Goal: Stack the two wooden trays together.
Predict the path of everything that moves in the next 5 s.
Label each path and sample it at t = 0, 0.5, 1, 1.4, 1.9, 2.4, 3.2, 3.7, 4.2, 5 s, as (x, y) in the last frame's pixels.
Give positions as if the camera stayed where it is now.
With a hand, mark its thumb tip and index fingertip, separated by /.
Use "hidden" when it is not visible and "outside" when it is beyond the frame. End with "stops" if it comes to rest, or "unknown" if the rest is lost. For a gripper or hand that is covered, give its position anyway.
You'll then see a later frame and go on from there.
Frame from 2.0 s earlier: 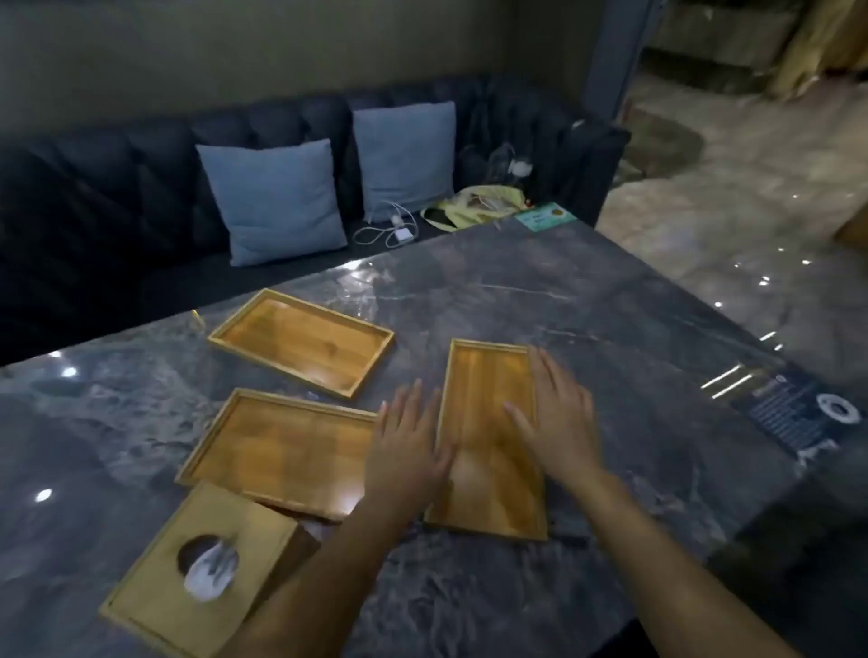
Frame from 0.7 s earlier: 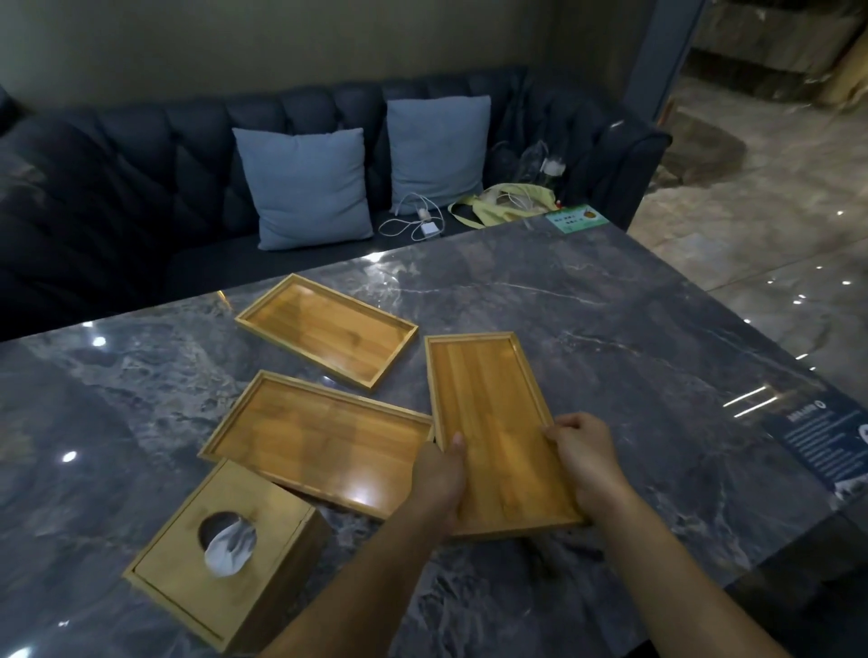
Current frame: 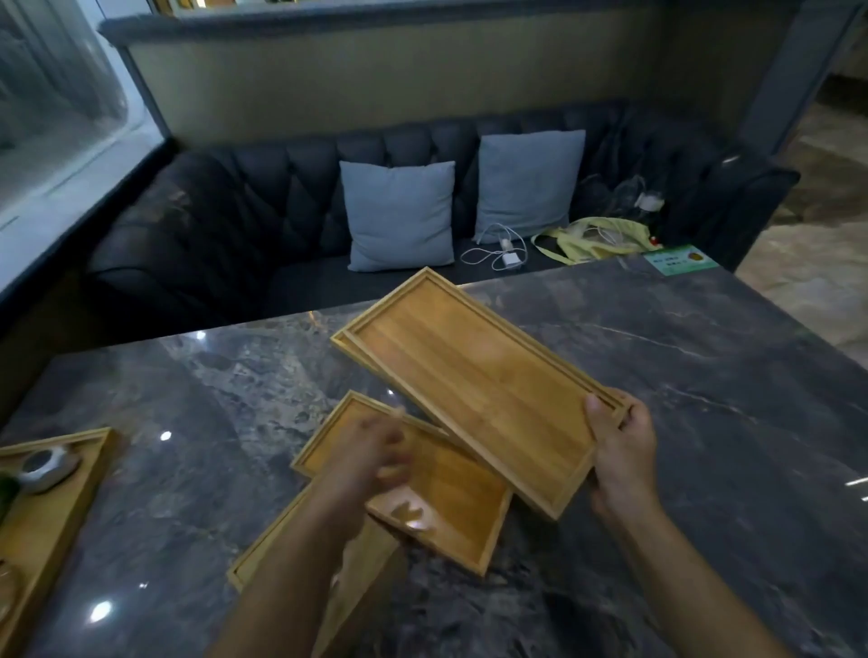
rectangular wooden tray: (477, 384) (432, 407) (425, 458) (420, 471) (426, 471) (433, 468) (428, 506) stops
rectangular wooden tray: (355, 350) (355, 350) (355, 350) (355, 350) (355, 350) (355, 350) (380, 332) (385, 324) (399, 305) (399, 427)
left hand: (403, 405)/(405, 418) (302, 371)/(313, 396) (309, 424)/(306, 446) (306, 434)/(302, 457) (305, 443)/(309, 440) (307, 439)/(310, 444) (336, 331)/(334, 339) (342, 336)/(342, 332) (340, 314)/(338, 303) (311, 434)/(317, 424)
right hand: (587, 391)/(598, 391) (527, 376)/(528, 385) (519, 435)/(527, 450) (506, 460)/(507, 483) (504, 483)/(503, 518) (516, 475)/(508, 512) (475, 374)/(498, 385) (457, 352)/(455, 349) (506, 380)/(516, 345) (507, 511)/(526, 463)

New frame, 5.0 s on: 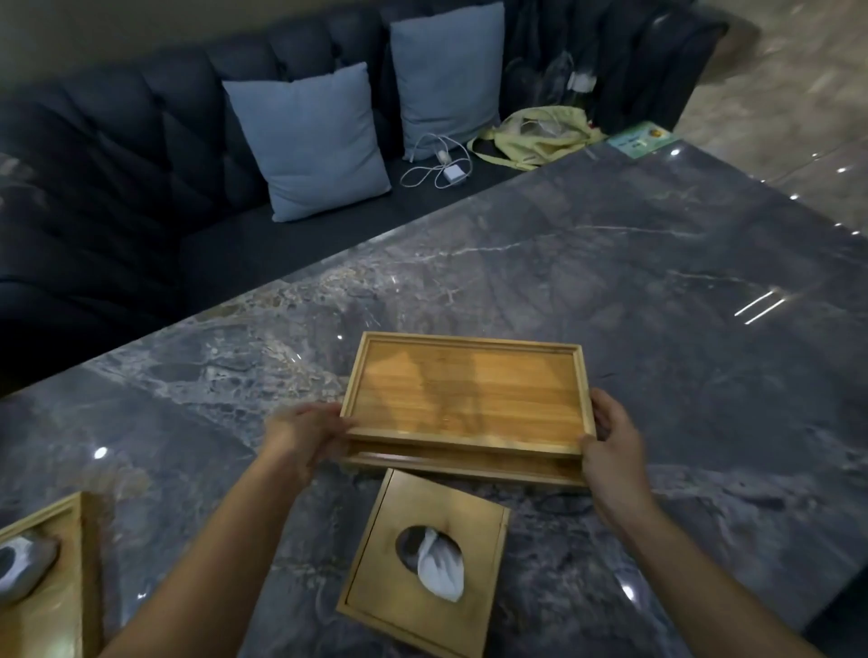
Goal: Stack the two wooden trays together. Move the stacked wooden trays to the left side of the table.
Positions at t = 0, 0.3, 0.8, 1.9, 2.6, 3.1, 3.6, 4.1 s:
rectangular wooden tray: (468, 392) (467, 396) (465, 399) (464, 410) (467, 411) (426, 366) (406, 358) (375, 357)
left hand: (349, 424)/(352, 411) (352, 411)/(349, 425) (349, 413)/(347, 435) (351, 460)/(345, 448) (345, 461)/(348, 437) (314, 388)/(312, 371) (379, 392)/(389, 415) (352, 385)/(360, 380)
right hand: (579, 436)/(582, 385) (573, 428)/(579, 393) (578, 426)/(581, 446) (590, 497)/(579, 462) (563, 466)/(562, 447) (504, 425)/(509, 426) (500, 301)/(500, 300) (417, 336)/(418, 343)

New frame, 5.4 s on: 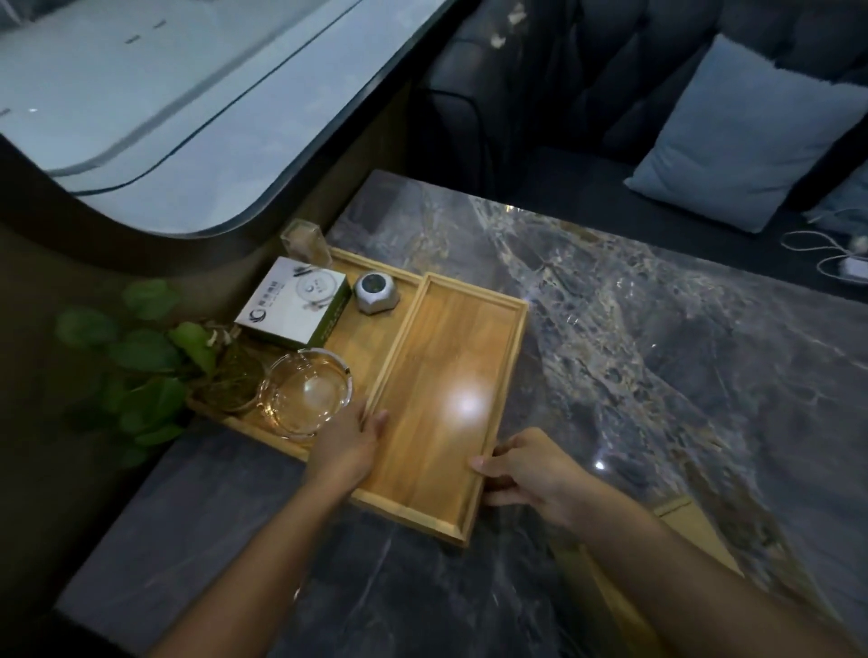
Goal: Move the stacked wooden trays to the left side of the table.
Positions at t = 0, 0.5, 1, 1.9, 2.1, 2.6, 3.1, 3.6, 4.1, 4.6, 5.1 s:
rectangular wooden tray: (442, 400) (437, 399) (443, 392) (444, 380) (441, 381) (449, 373) (450, 379) (448, 381) (443, 387) (440, 386) (436, 387)
left hand: (388, 403)/(388, 405) (322, 452)/(305, 467) (384, 498)/(387, 481) (402, 474)/(364, 450) (403, 471)/(359, 446) (409, 466)/(347, 438) (412, 474)/(340, 443) (410, 480)/(357, 442) (405, 486)/(362, 450) (410, 491)/(361, 451) (395, 469)/(324, 445)
right hand: (469, 460)/(473, 449) (467, 460)/(475, 460) (505, 314)/(514, 314) (516, 299)/(514, 301) (507, 291)/(516, 303) (511, 284)/(517, 285) (513, 292)/(521, 292) (502, 300)/(497, 304) (506, 298)/(502, 310) (508, 298)/(501, 303) (545, 302)/(538, 302)

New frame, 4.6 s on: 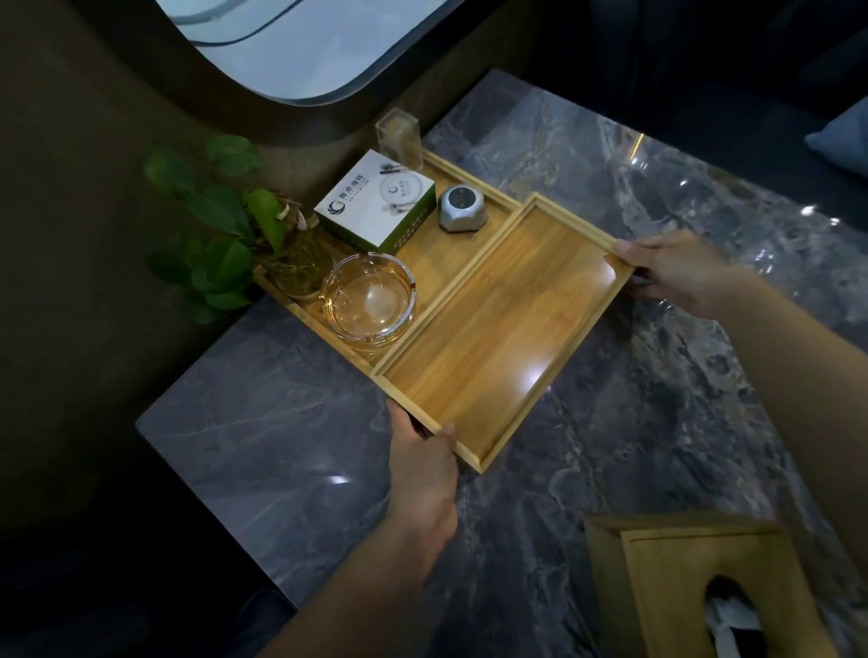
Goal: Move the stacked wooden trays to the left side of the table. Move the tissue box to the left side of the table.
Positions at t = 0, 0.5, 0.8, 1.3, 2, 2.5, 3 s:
wooden tissue box: (712, 597) (712, 597) (712, 597) (704, 624) (261, 530) (271, 464) (273, 424)
left hand: (448, 421)/(409, 369) (438, 395)/(373, 352) (629, 514)/(582, 430) (660, 567)/(616, 510) (198, 525)/(198, 497) (222, 466)/(208, 451) (239, 455)/(232, 425)
right hand: (612, 244)/(601, 251) (661, 255)/(650, 256) (840, 427)/(806, 412) outside/(740, 610) (298, 498)/(289, 493) (322, 446)/(369, 420) (291, 453)/(325, 415)

